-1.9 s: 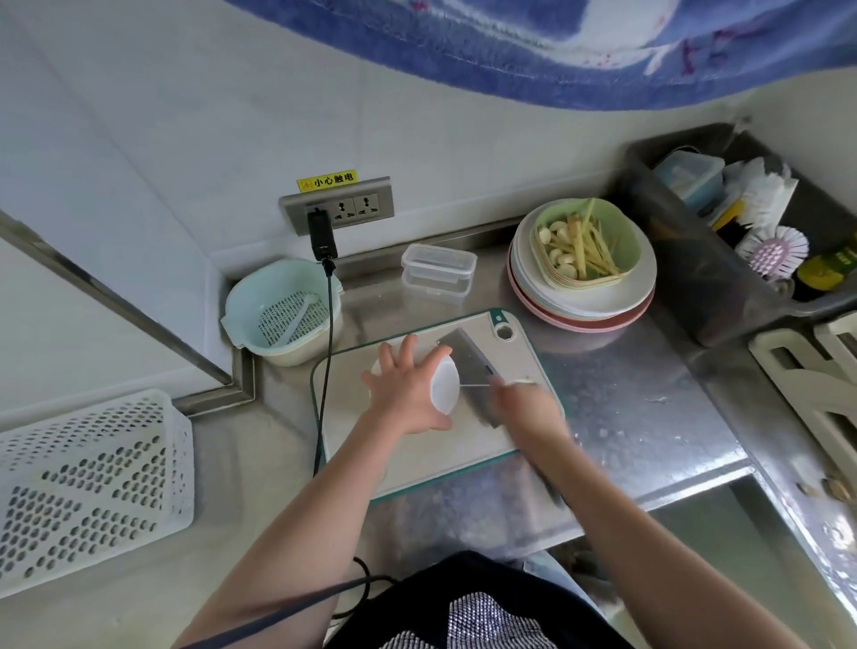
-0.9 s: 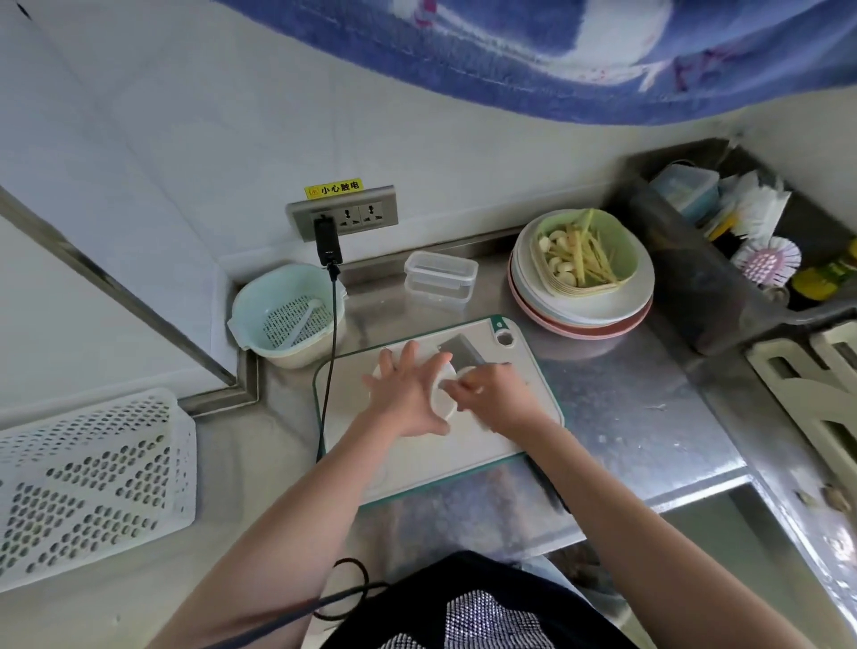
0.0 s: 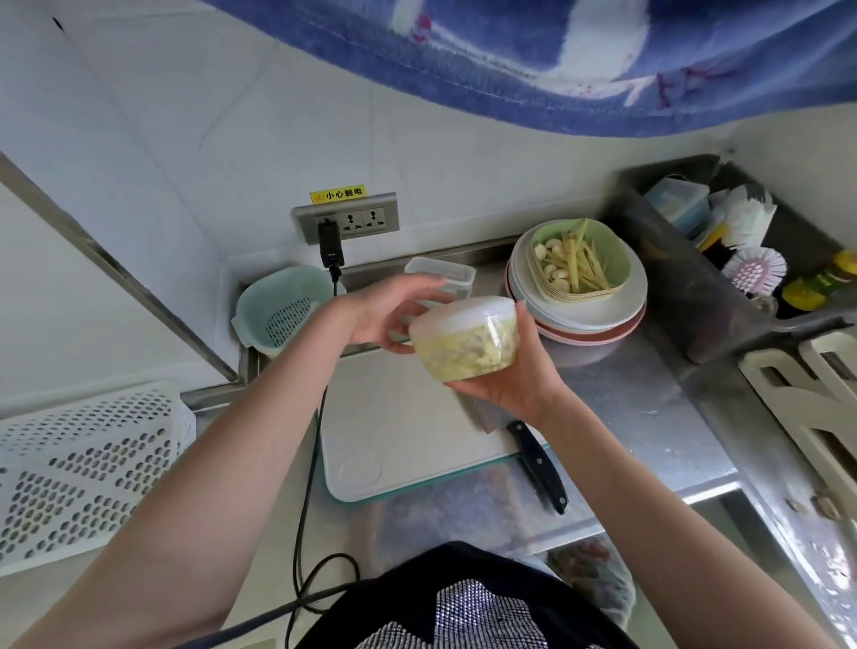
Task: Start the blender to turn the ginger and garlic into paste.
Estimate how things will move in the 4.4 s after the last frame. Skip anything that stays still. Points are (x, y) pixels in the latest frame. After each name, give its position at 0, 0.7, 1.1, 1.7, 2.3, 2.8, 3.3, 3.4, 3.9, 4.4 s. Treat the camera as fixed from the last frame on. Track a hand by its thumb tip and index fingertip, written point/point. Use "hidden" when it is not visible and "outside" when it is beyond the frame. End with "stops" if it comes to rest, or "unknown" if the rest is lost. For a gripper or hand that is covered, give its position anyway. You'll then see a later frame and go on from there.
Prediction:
clear round chopper bowl: (467, 352) (477, 357) (480, 348) (471, 352) (408, 397) hidden hidden hidden hidden hidden
white pull-cord chopper lid: (463, 317) (478, 319) (501, 320) (500, 329) (413, 376) (415, 384) (421, 382) (421, 373) (426, 382) (423, 383)
left hand: (448, 281)/(458, 306) (457, 306)/(460, 317) (448, 289)/(452, 300) (447, 299)/(453, 298) (404, 375)/(396, 336) (421, 434)/(438, 356) (431, 428)/(436, 346) (440, 413)/(439, 330) (446, 415)/(442, 344) (440, 423)/(440, 348)
right hand: (520, 300)/(458, 321) (500, 313)/(460, 329) (497, 320)/(457, 338) (520, 310)/(486, 314) (404, 386)/(439, 393) (429, 432)/(430, 413) (449, 415)/(476, 424) (451, 398)/(476, 406) (447, 407)/(464, 414) (470, 416)/(476, 418)

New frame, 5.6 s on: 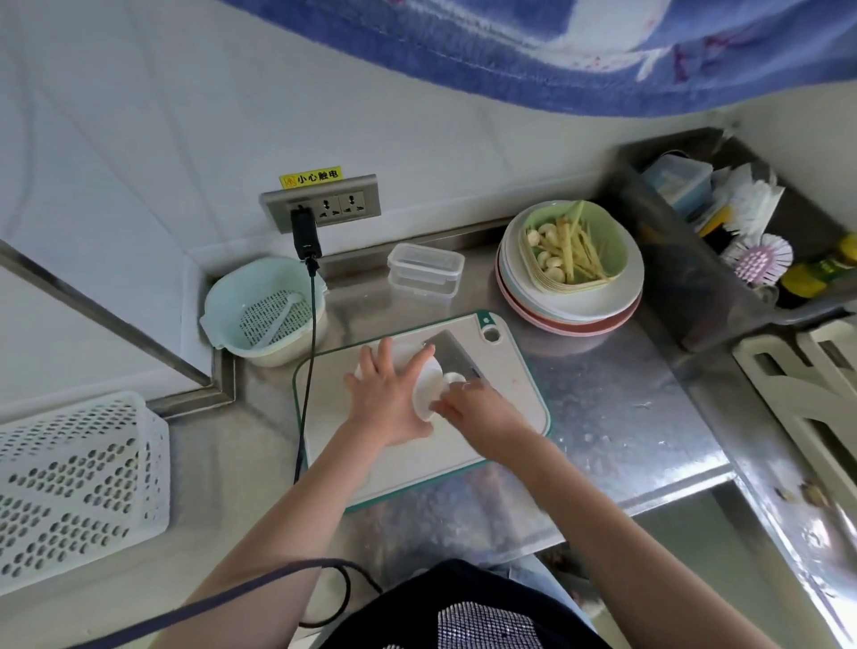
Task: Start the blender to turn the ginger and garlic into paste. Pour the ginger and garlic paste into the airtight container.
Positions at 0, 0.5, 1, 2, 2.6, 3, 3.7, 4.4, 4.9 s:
clear round chopper bowl: hidden hidden hidden hidden hidden (374, 392) (390, 388) (401, 409) (401, 403)
white pull-cord chopper lid: (408, 381) (406, 386) (403, 387) (404, 392) (380, 386) (373, 376) (464, 345) (485, 396) (536, 387)
minced ginger and garlic: hidden hidden hidden hidden hidden hidden (390, 393) (398, 416) (399, 410)
left hand: (429, 424)/(428, 345) (424, 428)/(426, 346) (423, 430)/(425, 349) (443, 436)/(409, 339) (402, 435)/(368, 379) (355, 358)/(407, 363) (348, 373)/(406, 385) (381, 370)/(397, 391) (369, 373)/(381, 391)
right hand: (443, 399)/(454, 409) (464, 396)/(474, 409) (554, 407)/(560, 416) (435, 424)/(441, 406) (375, 429)/(368, 345) (371, 423)/(358, 329) (460, 365)/(492, 302) (482, 444)/(523, 366) (512, 424)/(576, 369)

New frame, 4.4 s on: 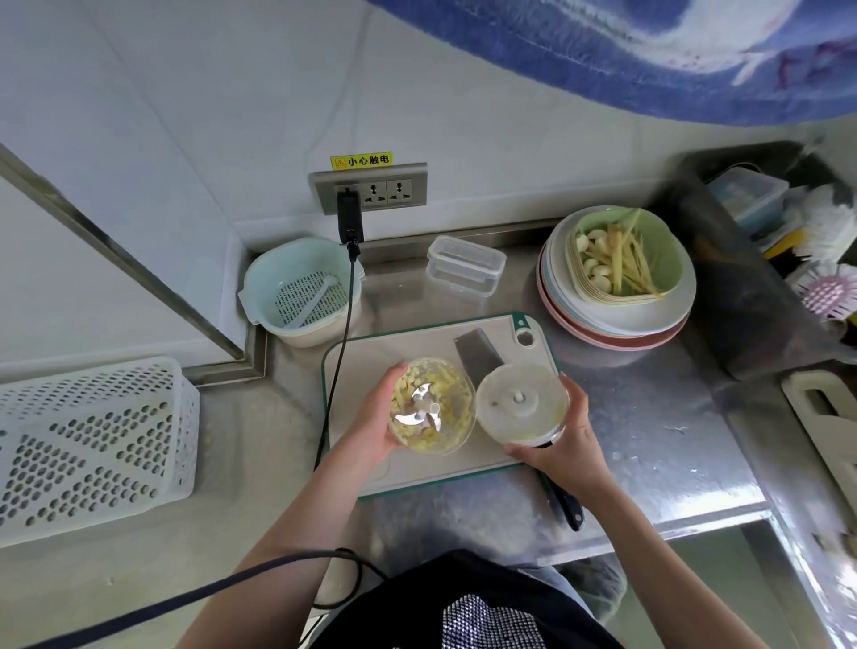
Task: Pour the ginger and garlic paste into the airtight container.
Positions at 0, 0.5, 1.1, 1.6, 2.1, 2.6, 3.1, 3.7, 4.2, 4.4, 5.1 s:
clear round chopper bowl: (431, 405) (431, 399) (436, 394) (436, 394) (436, 394) (436, 394) (447, 397) (500, 414) (421, 389) (413, 392) (391, 376)
white pull-cord chopper lid: (521, 404) (575, 400) (584, 412) stops
clear airtight container with hinged lid: (465, 266) (465, 266) (465, 266) (463, 264) (439, 286) (416, 349) (357, 375) (386, 420) (343, 448) stops
chopper blade with white shaft: (423, 407) (429, 405) (434, 400) (434, 400) (434, 400) (434, 400) (444, 403) (493, 414) (421, 396) (416, 396) (514, 340)
minced ginger and garlic: (427, 412) (428, 406) (436, 399) (436, 399) (436, 399) (436, 399) (446, 402) (499, 417) (419, 387) (403, 391) (390, 376)
left hand: (412, 363)/(425, 385) (399, 364)/(410, 384) (382, 369)/(393, 374) (366, 363)/(372, 354) (399, 293)/(381, 290) (395, 354)/(374, 318) (336, 362)/(336, 372) (379, 407)/(358, 424) (377, 339)/(401, 357) (373, 344)/(407, 363) (344, 344)/(377, 361)
right hand: (507, 449)/(557, 375) (540, 433)/(614, 384) (524, 381)/(563, 332) (479, 281)/(467, 251) (496, 230)/(484, 217) (479, 257)/(490, 257) (495, 404)/(486, 378) (550, 414)/(541, 398) (460, 377)/(463, 348) (421, 389)/(417, 368) (527, 338)/(521, 329)

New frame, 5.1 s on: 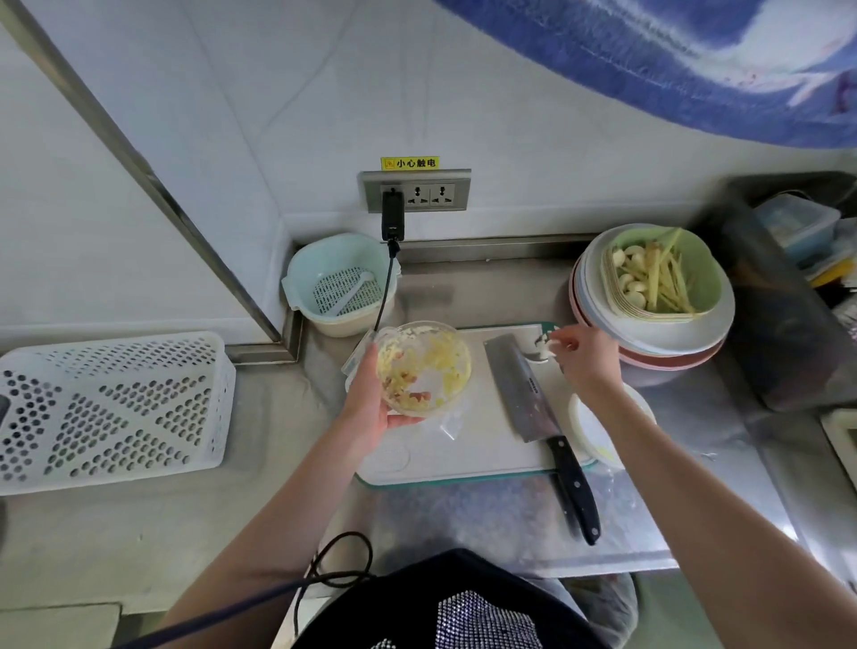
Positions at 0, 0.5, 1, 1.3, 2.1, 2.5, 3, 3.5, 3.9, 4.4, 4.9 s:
clear round chopper bowl: (422, 368) (406, 369) (410, 360) (411, 364) (426, 384) (401, 381) (396, 391) (422, 384) (409, 386) (408, 370) (421, 384)
clear airtight container with hinged lid: (418, 403) (418, 403) (418, 403) (423, 407) (372, 383) stops
small translucent plastic spoon: (349, 292) (349, 292) (349, 292) (349, 292) (349, 292) (370, 287) (399, 279) (433, 271) (488, 350) (456, 431) (442, 381)
minced ginger and garlic: (420, 368) (406, 374) (412, 362) (412, 368) (427, 387) (398, 379) (397, 391) (426, 385) (410, 388) (408, 376) (421, 386)
left hand: (378, 334)/(407, 354) (360, 337)/(383, 355) (364, 332)/(379, 334) (371, 349)/(379, 340) (383, 357)/(400, 363) (370, 361)/(387, 371) (377, 367)/(386, 380) (377, 359)/(397, 368) (354, 374)/(376, 378) (383, 371)/(371, 353) (392, 382)/(383, 361)
right hand: (555, 346)/(550, 337) (455, 408)/(427, 379) (453, 432)/(455, 372) (463, 371)/(463, 375) (467, 335)/(466, 344) (344, 301)/(325, 289) (349, 311)/(346, 313) (439, 255)/(442, 259) (484, 350)/(483, 356) (474, 436)/(465, 434) (478, 404)/(449, 380)

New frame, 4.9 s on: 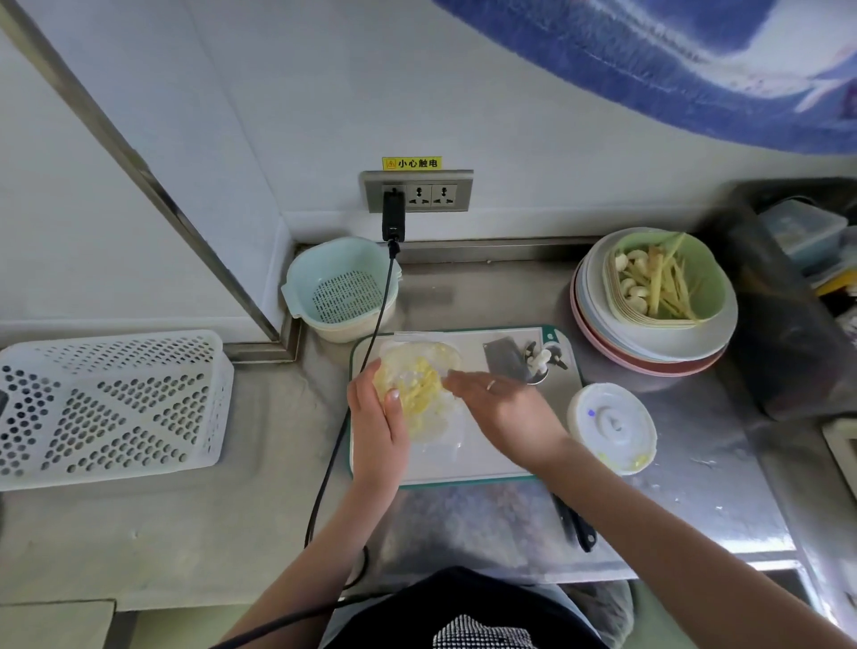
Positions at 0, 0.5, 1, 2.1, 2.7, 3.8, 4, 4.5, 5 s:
clear round chopper bowl: (418, 388) (429, 399) (444, 398) (453, 411) (451, 410) (442, 390) (441, 391) (448, 403) (450, 402)
small translucent plastic spoon: (439, 384) (471, 442) (478, 430) (479, 447) (466, 485) (473, 464) (474, 462) (483, 427) (468, 434)
minced ginger and garlic: (418, 389) (433, 406) (440, 401) (451, 444) (449, 461) (446, 429) (447, 429) (454, 439) (451, 442)
left hand: (389, 384)/(380, 363) (400, 403)/(387, 379) (421, 399)/(406, 368) (434, 412)/(420, 380) (423, 417)/(411, 384) (432, 407)/(404, 376) (435, 434)/(403, 387) (453, 447)/(421, 386) (445, 440)/(417, 387)
right hand: (475, 408)/(446, 384) (507, 462)/(497, 452) (517, 454)/(501, 436) (507, 449)/(490, 444) (506, 561)/(465, 525) (495, 506)/(473, 485) (489, 489)/(473, 478) (507, 435)/(492, 426) (495, 444)/(474, 431)

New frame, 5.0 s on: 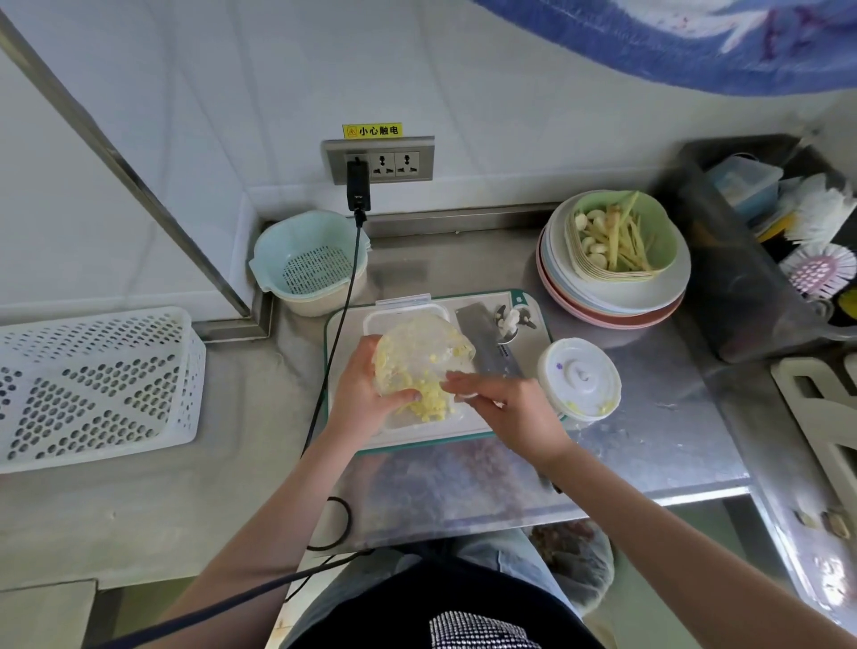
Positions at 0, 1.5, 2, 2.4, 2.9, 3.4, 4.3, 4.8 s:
clear round chopper bowl: (423, 361) (386, 329) (388, 331) (393, 317) (382, 302) (354, 301) (384, 308) (403, 331)
small translucent plastic spoon: (439, 383) (469, 350) (419, 321) (416, 343) (436, 299) (442, 335) (434, 374) (454, 370)
minced ginger and garlic: (427, 400) (417, 377) (417, 377) (417, 377) (417, 377) (417, 377) (406, 371) (421, 384)
left hand: (420, 397)/(391, 349) (340, 309)/(364, 325) (340, 308)/(366, 325) (351, 296)/(360, 308) (329, 288)/(354, 297) (302, 293)/(323, 294) (385, 346)/(371, 312) (395, 385)/(379, 321)
right hand: (468, 395)/(447, 383) (479, 349)/(472, 355) (440, 334)/(421, 326) (443, 347)/(427, 340) (442, 294)/(430, 292) (443, 330)/(443, 336) (438, 376)/(431, 378) (455, 367)/(446, 366)

